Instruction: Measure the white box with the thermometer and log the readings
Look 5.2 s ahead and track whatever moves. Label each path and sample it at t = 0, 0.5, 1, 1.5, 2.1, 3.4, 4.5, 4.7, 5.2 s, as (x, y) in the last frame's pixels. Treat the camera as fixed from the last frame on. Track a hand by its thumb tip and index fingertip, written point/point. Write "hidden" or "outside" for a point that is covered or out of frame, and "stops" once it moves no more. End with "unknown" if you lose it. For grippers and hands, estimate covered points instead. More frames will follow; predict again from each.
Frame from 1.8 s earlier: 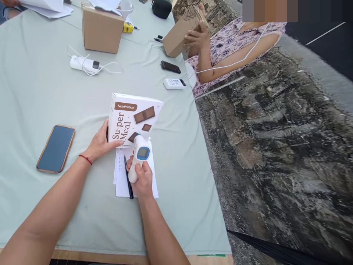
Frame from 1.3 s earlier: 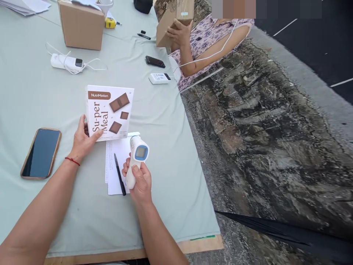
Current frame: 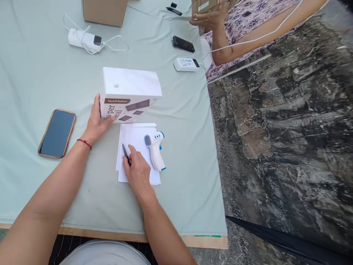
white Super Meal box: (125, 91) (130, 94) (133, 96) stops
white and blue infrared thermometer: (156, 149) (156, 149) (156, 149) (156, 149) (152, 149) (147, 149) stops
black pen: (127, 156) (144, 177) (173, 168) (169, 166) (168, 168) (146, 174) stops
right hand: (124, 157)/(125, 149) (139, 166)/(142, 157) (172, 156)/(176, 160) (166, 156)/(170, 159) (167, 159)/(169, 158) (129, 165)/(129, 169) stops

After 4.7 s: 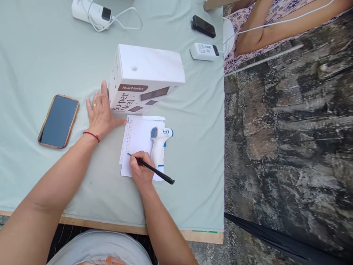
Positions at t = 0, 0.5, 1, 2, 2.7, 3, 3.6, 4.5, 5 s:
white Super Meal box: (147, 81) (147, 81) (147, 81) (147, 81) (147, 82) (142, 76) (141, 77) (142, 85) (145, 82)
white and blue infrared thermometer: (159, 144) (159, 144) (159, 144) (159, 144) (159, 144) (159, 144) (159, 144) (145, 127) (145, 126)
black pen: (152, 169) (153, 169) (154, 169) (156, 169) (160, 173) (164, 177) (127, 160) stops
right hand: (133, 158)/(134, 162) (134, 158)/(134, 162) (135, 158)/(135, 162) (136, 158)/(136, 162) (140, 156)/(139, 158) (159, 156)/(157, 153) (150, 154)/(141, 143) (140, 134)/(135, 132) (137, 135)/(132, 134)

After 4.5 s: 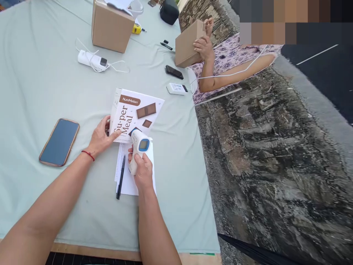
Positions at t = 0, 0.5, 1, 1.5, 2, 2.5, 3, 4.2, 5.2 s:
white Super Meal box: (135, 116) (136, 114) (135, 114) (133, 111) (135, 108) (139, 112) (141, 111) (142, 110) hidden
white and blue infrared thermometer: (138, 147) (138, 146) (153, 155) (167, 171) (158, 164) (159, 169) stops
black pen: (121, 177) (121, 177) (121, 177) (121, 177) (121, 177) (129, 167) (149, 188) stops
left hand: (122, 131)/(115, 117) (123, 131)/(116, 116) (123, 129)/(115, 114) (121, 129)/(112, 111) (117, 131)/(107, 107) (123, 133)/(112, 110) stops
right hand: (135, 153)/(130, 151) (132, 154)/(128, 153) (142, 161)/(140, 159) (153, 178)/(150, 171) (153, 168)/(164, 164) (129, 173)/(126, 162) (142, 173)/(135, 167) (128, 176)/(129, 178) (129, 176)/(130, 179)

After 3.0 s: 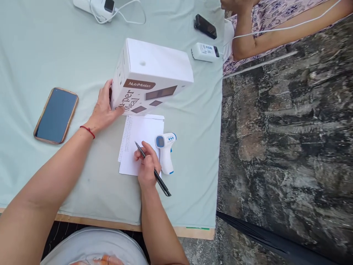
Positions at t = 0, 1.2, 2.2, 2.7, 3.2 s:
right hand: (145, 154)/(139, 148) (130, 156)/(131, 159) (131, 157)/(131, 159) stops

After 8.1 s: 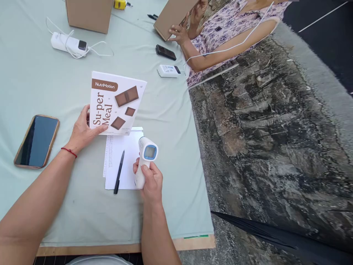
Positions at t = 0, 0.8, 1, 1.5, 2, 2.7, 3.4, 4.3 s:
white Super Meal box: (116, 104) (122, 105) (123, 106) (127, 105) (127, 105) (127, 105) hidden (127, 104)
white and blue infrared thermometer: (145, 156) (138, 160) stops
black pen: (120, 172) (120, 172) (121, 174) (138, 185) stops
left hand: (109, 127)/(95, 106) (112, 131)/(96, 102) (111, 132)/(98, 103) (112, 131)/(100, 106) (113, 134)/(101, 105) (113, 134)/(101, 106) unknown
right hand: (142, 164)/(137, 166) (130, 162)/(130, 157) (122, 166)/(120, 158) (130, 170)/(124, 164) (118, 173)/(119, 176) stops

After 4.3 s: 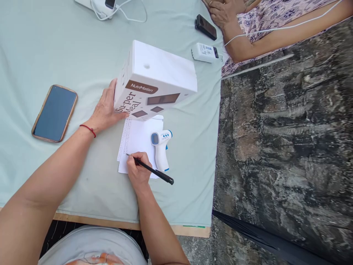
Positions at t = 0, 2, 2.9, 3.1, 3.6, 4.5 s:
white Super Meal box: (154, 82) (140, 82) (127, 80) (125, 78) (121, 72) (133, 77)
white and blue infrared thermometer: (161, 147) (159, 133) (148, 110) (151, 109) (149, 111) (187, 197)
black pen: (151, 169) (131, 166) stops
left hand: (131, 117)/(123, 80) (123, 98)/(115, 81) (114, 99)/(109, 81) (109, 94)/(109, 84) (107, 91)/(104, 79) (118, 97)/(109, 85)
right hand: (131, 157)/(132, 161) (148, 142)/(149, 135) (131, 119)/(123, 124) (128, 118)/(122, 122) (128, 115)/(119, 114) (146, 177)/(137, 163)

